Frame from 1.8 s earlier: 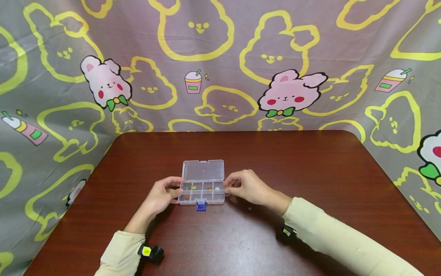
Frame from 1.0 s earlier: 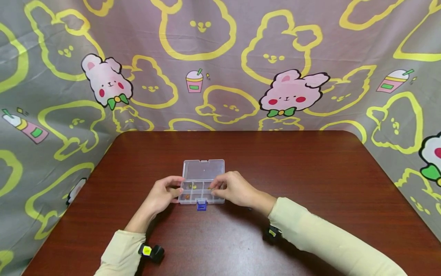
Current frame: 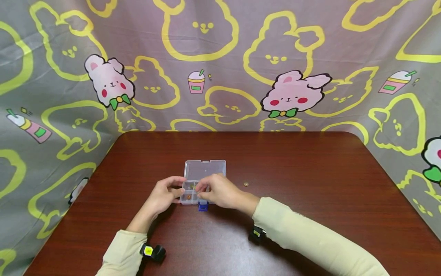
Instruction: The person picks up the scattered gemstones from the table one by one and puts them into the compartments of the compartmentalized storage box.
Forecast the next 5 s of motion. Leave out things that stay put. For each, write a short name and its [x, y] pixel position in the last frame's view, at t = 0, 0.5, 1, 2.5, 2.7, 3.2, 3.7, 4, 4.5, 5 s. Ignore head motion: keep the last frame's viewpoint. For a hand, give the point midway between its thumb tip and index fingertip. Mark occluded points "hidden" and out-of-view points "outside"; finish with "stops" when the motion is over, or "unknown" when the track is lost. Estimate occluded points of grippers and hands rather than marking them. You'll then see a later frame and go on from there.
right hand: [196, 195] [194, 195] [195, 195] [222, 195] [228, 195] [243, 199] [249, 206] [251, 208] stops

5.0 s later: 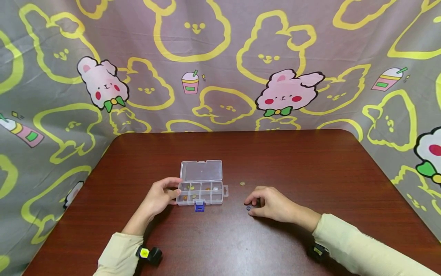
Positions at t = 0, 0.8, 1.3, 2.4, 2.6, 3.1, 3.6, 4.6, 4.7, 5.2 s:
dark blue gemstone: [248, 208] [248, 208] [248, 208] [248, 208] [249, 208] [248, 208] [247, 205] [239, 202] [238, 202] [231, 200]
right hand: [247, 210] [247, 210] [247, 210] [248, 211] [248, 211] [248, 210] [248, 206] [240, 203] [238, 203] [230, 201]

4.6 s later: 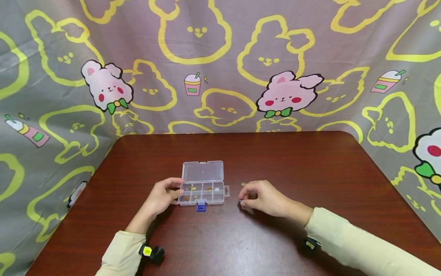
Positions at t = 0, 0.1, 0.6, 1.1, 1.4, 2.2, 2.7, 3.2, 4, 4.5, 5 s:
dark blue gemstone: [240, 202] [238, 202] [231, 201] [223, 198] [219, 196] [208, 195] [206, 195] [207, 196] stops
right hand: [240, 203] [239, 203] [230, 201] [223, 199] [218, 197] [207, 196] [205, 195] [207, 195] [226, 189] [237, 186] [242, 185]

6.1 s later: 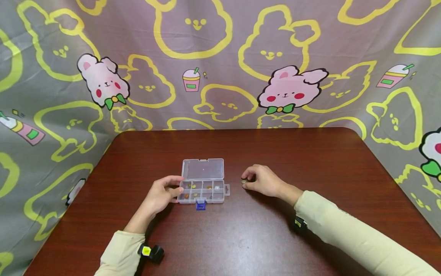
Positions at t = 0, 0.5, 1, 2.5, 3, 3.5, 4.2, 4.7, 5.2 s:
tan round gemstone: [244, 181] [244, 181] [243, 182] [243, 182] [243, 182] [242, 183] [241, 184] [238, 185] [231, 186]
right hand: [243, 183] [243, 183] [243, 184] [243, 184] [243, 184] [243, 184] [241, 186] [238, 187] [231, 189]

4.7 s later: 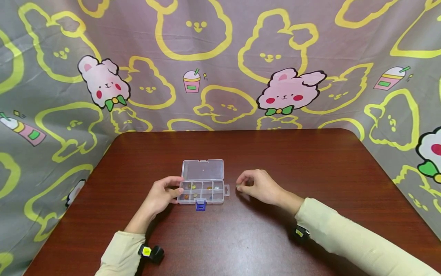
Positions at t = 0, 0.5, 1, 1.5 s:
tan round gemstone: [238, 186] [231, 187] [224, 189] [219, 191]
right hand: [237, 188] [231, 189] [224, 191] [217, 194]

